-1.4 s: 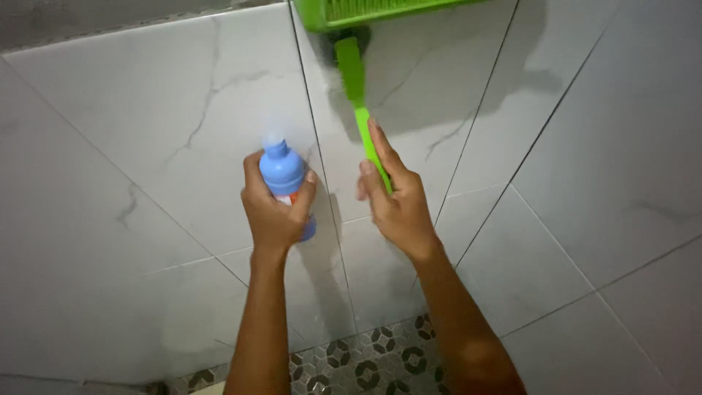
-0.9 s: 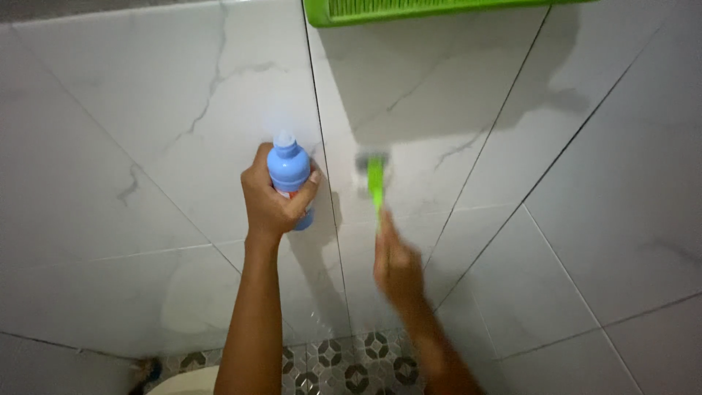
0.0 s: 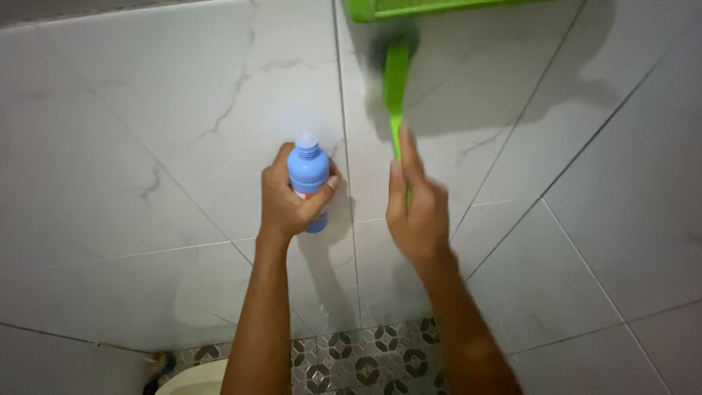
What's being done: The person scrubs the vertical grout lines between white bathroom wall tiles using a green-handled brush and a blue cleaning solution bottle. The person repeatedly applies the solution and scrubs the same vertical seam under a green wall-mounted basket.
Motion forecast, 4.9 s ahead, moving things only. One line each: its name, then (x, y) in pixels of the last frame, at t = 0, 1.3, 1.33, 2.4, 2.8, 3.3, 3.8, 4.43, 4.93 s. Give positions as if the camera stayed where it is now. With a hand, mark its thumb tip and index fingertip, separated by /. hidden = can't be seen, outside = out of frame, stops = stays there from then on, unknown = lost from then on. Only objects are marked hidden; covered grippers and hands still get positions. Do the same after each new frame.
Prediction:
blue cleaning solution bottle: (310, 183) (297, 190) (298, 189) (298, 192) (298, 189) (310, 182) (306, 182) (310, 195) (293, 242)
green-handled scrub brush: (395, 113) (373, 132) (375, 145) (429, 185) (412, 257) (451, 190) (518, 109) (528, 163) (475, 207)
left hand: (335, 180)/(314, 161) (323, 181)/(308, 172) (325, 184)/(308, 173) (322, 190)/(301, 177) (323, 190)/(310, 180) (336, 185)/(314, 166) (331, 185)/(311, 169) (336, 192)/(315, 181) (318, 238)/(300, 231)
right hand: (397, 166)/(405, 126) (378, 181)/(382, 147) (378, 197)/(380, 169) (430, 221)/(435, 200) (413, 281)/(419, 260) (449, 220)/(455, 197) (511, 162)/(523, 127) (511, 207)/(525, 180) (471, 243)/(474, 221)

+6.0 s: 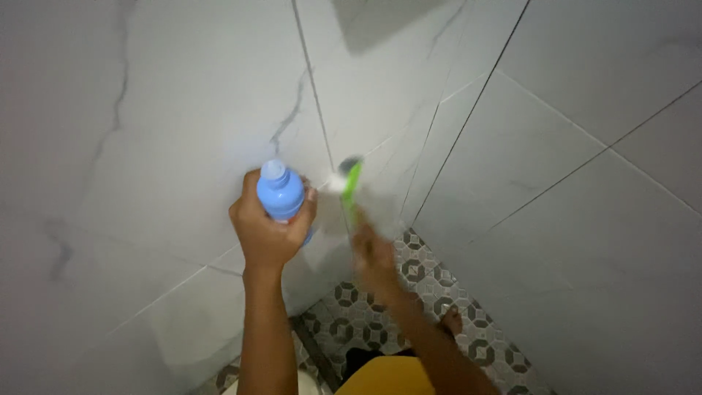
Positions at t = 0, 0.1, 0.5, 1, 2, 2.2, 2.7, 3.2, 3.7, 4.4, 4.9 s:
blue cleaning solution bottle: (283, 202) (287, 200) (284, 199) (291, 205) (271, 187) (268, 186) (271, 192) (283, 162) (280, 161) (273, 167) (271, 160)
green-handled scrub brush: (349, 199) (394, 157) (326, 200) (343, 199) (467, 91) (357, 176) (349, 154) (346, 90) (353, 134) (370, 88) (373, 137)
left hand: (314, 189)/(288, 178) (316, 190)/(289, 178) (310, 192)/(283, 177) (316, 198)/(289, 183) (305, 174)/(277, 162) (303, 168)/(274, 164) (298, 174)/(259, 171) (313, 165)/(254, 136) (308, 163)/(256, 132) (299, 161)/(246, 135) (303, 156)/(249, 131)
right hand: (362, 225)/(359, 205) (397, 190)/(395, 179) (333, 238)/(336, 208) (352, 226)/(343, 209) (463, 116)/(451, 127) (379, 222)/(374, 204) (370, 193)/(353, 159) (363, 146)/(352, 104) (366, 175)/(356, 144) (383, 142)/(374, 101) (398, 178)/(377, 152)

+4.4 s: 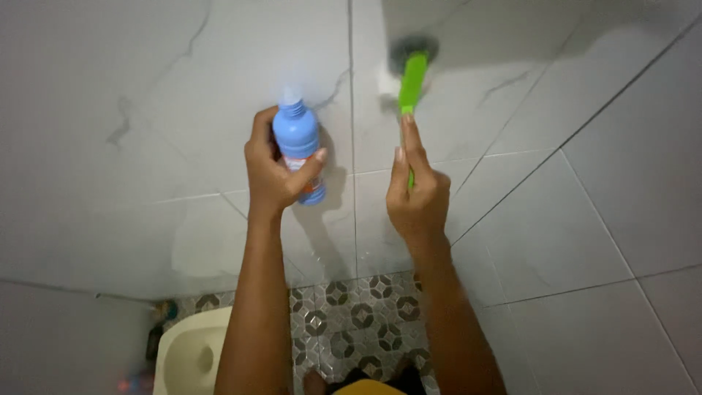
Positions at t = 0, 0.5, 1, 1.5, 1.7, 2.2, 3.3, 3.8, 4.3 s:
green-handled scrub brush: (407, 109) (399, 152) (374, 205) (373, 215) (379, 160) (371, 206) (374, 204) (382, 150) (391, 92)
right hand: (402, 159)/(406, 122) (405, 195)/(399, 165) (382, 238)/(381, 215) (379, 248)/(380, 225) (382, 205)/(387, 175) (378, 239)/(377, 217) (380, 238)/(381, 211) (387, 200)/(391, 164) (397, 163)/(399, 122)

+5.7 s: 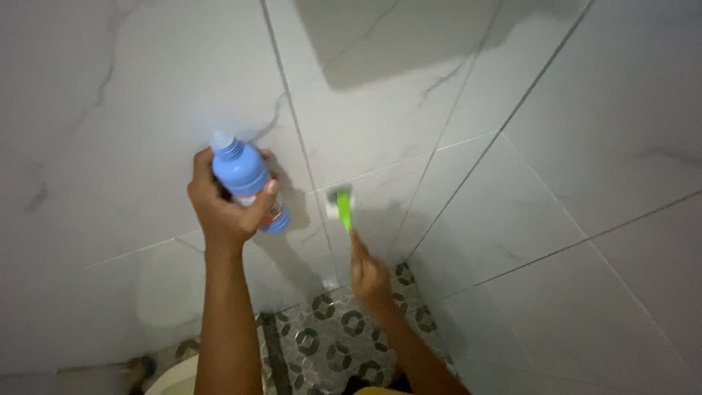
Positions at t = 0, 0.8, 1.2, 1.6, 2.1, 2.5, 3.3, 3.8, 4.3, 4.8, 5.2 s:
blue cleaning solution bottle: (249, 182) (246, 183) (250, 186) (258, 182) (251, 180) (253, 185) (247, 185) (250, 182) (267, 164) (260, 164) (262, 168)
green-handled scrub brush: (348, 223) (316, 194) (339, 230) (336, 115) (332, 122) (352, 213) (388, 92) (405, 124) (402, 191) (419, 202) (442, 129)
left hand: (277, 181)/(236, 152) (276, 184)/(239, 156) (277, 189)/(240, 157) (281, 183)/(245, 150) (283, 185)/(246, 147) (281, 184)/(242, 150) (280, 181)/(241, 151) (283, 179)/(243, 156) (299, 157)/(260, 134) stops
right hand: (356, 249)/(353, 225) (328, 230)/(323, 201) (342, 258)/(341, 231) (346, 177)/(342, 138) (341, 181)/(339, 147) (358, 240)/(357, 215) (392, 154)/(397, 114) (401, 172)/(404, 140) (407, 222)/(406, 197) (425, 226)/(424, 200) (445, 170)/(444, 138)

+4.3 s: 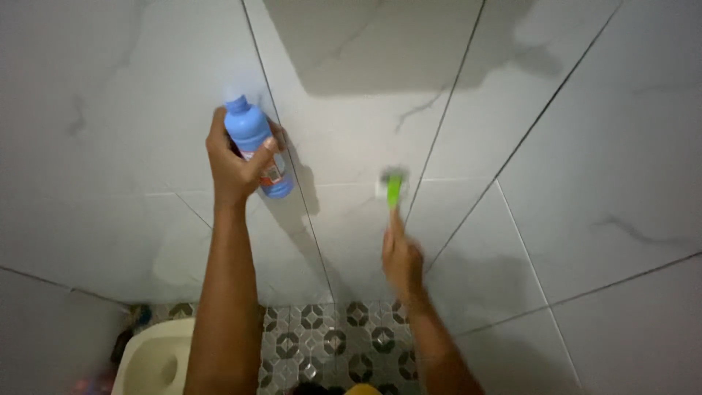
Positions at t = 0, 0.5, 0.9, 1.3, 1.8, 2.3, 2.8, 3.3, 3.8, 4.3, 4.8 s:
blue cleaning solution bottle: (256, 144) (248, 141) (248, 145) (250, 145) (249, 144) (247, 152) (250, 151) (254, 155) (294, 92) (238, 111) (214, 134)
green-handled scrub brush: (393, 205) (406, 219) (432, 152) (443, 115) (407, 177) (382, 208) (368, 218) (371, 191) (363, 123) (374, 155) (344, 182)
left hand: (283, 143)/(257, 118) (280, 140)/(254, 117) (278, 142)/(252, 120) (278, 146)/(253, 124) (279, 144)/(253, 121) (271, 147)/(247, 122) (270, 152)/(247, 123) (274, 155)/(248, 125) (293, 127)/(279, 80) (265, 124)/(272, 87) (236, 129)/(188, 97)
right hand: (391, 235)/(395, 212) (407, 244)/(412, 219) (427, 190)/(433, 161) (435, 164)/(442, 130) (409, 210)/(408, 190) (381, 227)/(384, 214) (365, 236)/(375, 217) (367, 221)/(375, 196) (363, 172)/(369, 134) (368, 196)/(381, 161) (341, 213)/(351, 182)

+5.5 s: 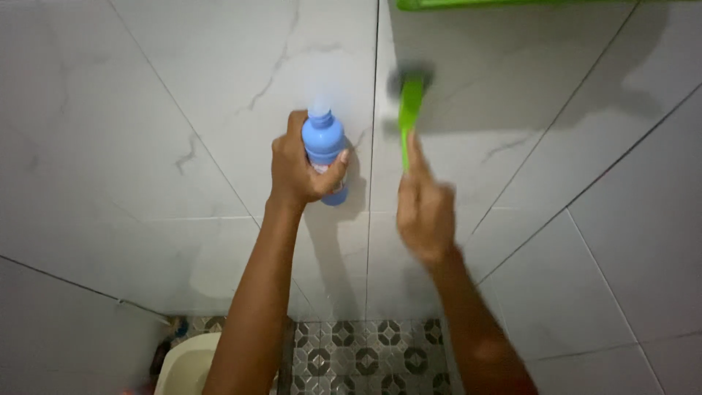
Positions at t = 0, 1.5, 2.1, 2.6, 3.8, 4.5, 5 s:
blue cleaning solution bottle: (326, 153) (327, 149) (323, 150) (320, 148) (324, 167) (323, 165) (314, 164)
green-handled scrub brush: (407, 128) (390, 223) (421, 216) (465, 136) (550, 90) (552, 95) (550, 99)
left hand: (344, 152)/(317, 124) (344, 151)/(320, 128) (340, 149)/(315, 124) (337, 146)/(311, 127) (343, 163)/(318, 142) (343, 165)/(318, 143) (335, 165)/(311, 144)
right hand: (407, 181)/(409, 142) (392, 258)/(394, 233) (422, 247)/(422, 224) (461, 188)/(464, 159) (536, 143)/(554, 104) (534, 157)/(548, 120) (522, 153)/(543, 116)

